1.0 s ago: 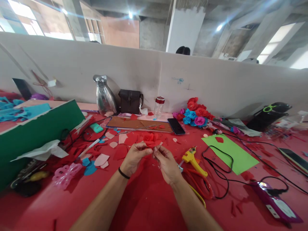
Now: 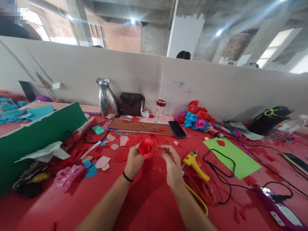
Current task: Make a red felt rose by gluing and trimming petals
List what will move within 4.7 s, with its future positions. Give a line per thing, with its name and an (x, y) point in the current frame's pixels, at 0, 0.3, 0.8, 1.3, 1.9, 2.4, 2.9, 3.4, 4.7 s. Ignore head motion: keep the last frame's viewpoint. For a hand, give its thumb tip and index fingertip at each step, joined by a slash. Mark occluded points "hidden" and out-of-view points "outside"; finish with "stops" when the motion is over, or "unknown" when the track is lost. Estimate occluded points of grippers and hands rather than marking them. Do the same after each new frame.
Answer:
red felt rose: (147, 148) (149, 145) (151, 148) (145, 147) (151, 144) (153, 147) (151, 148) stops
left hand: (155, 151)/(150, 152) (154, 150)/(151, 146) (156, 152)/(152, 148) (154, 150)/(152, 147) (156, 152)/(153, 156) (158, 153)/(157, 153) (155, 154)/(155, 151) stops
right hand: (161, 151)/(159, 149) (157, 153)/(157, 152) (155, 159)/(149, 157) (156, 157)/(154, 156) (158, 152)/(157, 149) (156, 156)/(153, 155) (159, 159)/(156, 155) (156, 159)/(152, 157) (157, 161)/(152, 159)

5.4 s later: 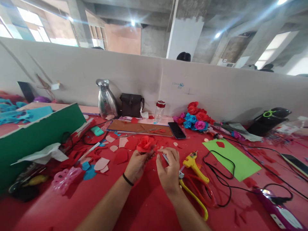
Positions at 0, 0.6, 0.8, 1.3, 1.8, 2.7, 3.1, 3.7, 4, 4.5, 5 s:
red felt rose: (146, 144) (147, 141) (149, 139) (145, 137) (145, 138) (153, 141) (153, 140) (152, 140) (147, 138) (151, 139) (154, 140)
yellow hot glue gun: (193, 164) (193, 164) (193, 164) (191, 163) (190, 147) (171, 157) (171, 157) (170, 159) (183, 157) (192, 165) (192, 165)
left hand: (155, 151)/(153, 149) (149, 147)/(147, 151) (150, 148)/(148, 148) (146, 146)/(142, 146) (146, 147)/(142, 146) (152, 151)/(149, 150) (152, 151)/(149, 151) (151, 151)/(148, 150) (147, 148)/(144, 147) (152, 150)/(148, 150) (155, 153)/(152, 154)
right hand: (161, 155)/(158, 152) (197, 180)/(194, 176) (199, 177)/(196, 171) (198, 169)/(198, 162) (183, 153)/(183, 157) (168, 162)/(171, 168) (168, 162)/(172, 168) (167, 164)/(172, 171) (184, 164)/(185, 164) (150, 151)/(153, 146) (153, 149)/(154, 150)

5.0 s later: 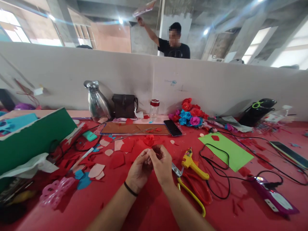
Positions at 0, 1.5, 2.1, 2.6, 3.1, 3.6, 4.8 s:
red felt rose: (150, 141) (150, 142) (152, 142) (150, 145) (149, 150) (149, 149) (145, 146)
right hand: (150, 150)/(150, 151) (151, 151)/(149, 154) (153, 150)/(151, 149) (151, 152)/(149, 151) (149, 156)/(147, 148) (150, 155)/(147, 153) (159, 152)/(157, 152)

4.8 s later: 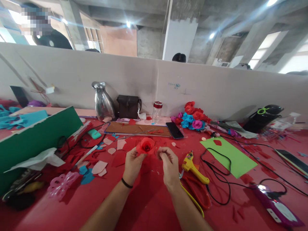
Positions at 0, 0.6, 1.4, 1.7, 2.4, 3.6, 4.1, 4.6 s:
red felt rose: (146, 146) (145, 147) (141, 147) (139, 145) (103, 130) (116, 135) (118, 133) (135, 137)
red felt petal: hidden hidden hidden hidden hidden (131, 149) (132, 148) (145, 151)
left hand: (149, 152)/(148, 152) (148, 150)/(147, 151) (143, 150)/(140, 147) (141, 148)/(139, 147) (113, 135)/(108, 138) (128, 138)/(123, 145) (132, 144)/(129, 138) (144, 146)/(144, 143)
right hand: (160, 152)/(158, 153) (158, 152)/(157, 160) (197, 183)/(194, 181) (192, 196)/(188, 187) (133, 161)/(132, 162) (135, 143)/(135, 147) (136, 142)/(136, 143) (150, 148)/(150, 143)

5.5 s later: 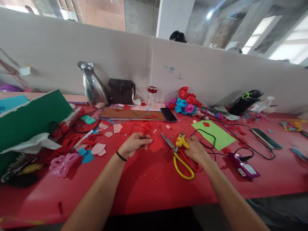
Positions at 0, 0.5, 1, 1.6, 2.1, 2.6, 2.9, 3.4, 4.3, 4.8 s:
red felt rose: (145, 129) (146, 132) (152, 141) (152, 142) (153, 141) (153, 141) (153, 142) (153, 142) (153, 142) (154, 139)
yellow hot glue gun: (182, 142) (199, 136) (173, 161) (171, 160) (176, 159) (177, 160) (170, 160) (174, 160) (178, 159) (190, 149)
red felt petal: (156, 144) (155, 152) (155, 158) (154, 159) (155, 159) (155, 159) (153, 159) (155, 159) (155, 158) (156, 156)
left hand: (153, 141)/(150, 141) (152, 148)/(148, 147) (155, 154)/(153, 152) (152, 159)/(150, 153) (152, 158)/(149, 153) (152, 158)/(149, 153) (152, 158)/(150, 154) (152, 158)/(150, 153) (152, 158)/(149, 153) (153, 156)/(152, 151)
right hand: (187, 150)/(185, 143) (192, 142)/(192, 143) (171, 170)/(174, 175) (169, 167)/(173, 174) (173, 166)/(174, 169) (175, 166)/(177, 173) (167, 167)/(167, 170) (171, 167)/(173, 173) (174, 165)/(174, 170) (187, 154)/(189, 154)

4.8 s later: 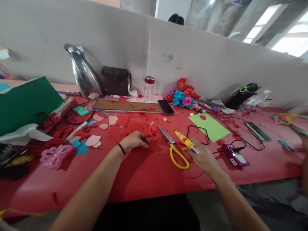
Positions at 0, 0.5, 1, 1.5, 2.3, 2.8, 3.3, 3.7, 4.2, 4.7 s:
red felt rose: (150, 132) (135, 115) (137, 114) (132, 116) (134, 118) (135, 118) stops
yellow hot glue gun: (186, 141) (181, 130) stops
red felt petal: (152, 148) (145, 130) (156, 118) (162, 116) (150, 114) (148, 113) (146, 114) stops
left hand: (149, 148)/(148, 143) (142, 127)/(141, 126) (140, 121)/(138, 119) (140, 122)/(137, 121) (144, 122)/(139, 121) (144, 122)/(140, 121) (144, 122)/(140, 120) (143, 122)/(140, 119) (145, 123)/(142, 120) (145, 122)/(143, 122)
right hand: (183, 146)/(184, 146) (166, 130)/(166, 122) (159, 114)/(157, 114) (168, 113)/(167, 116) (156, 112)/(153, 113) (154, 113)/(148, 114) (151, 113)/(146, 113) (148, 114)/(142, 115) (149, 115)/(144, 116) (148, 121)/(146, 115)

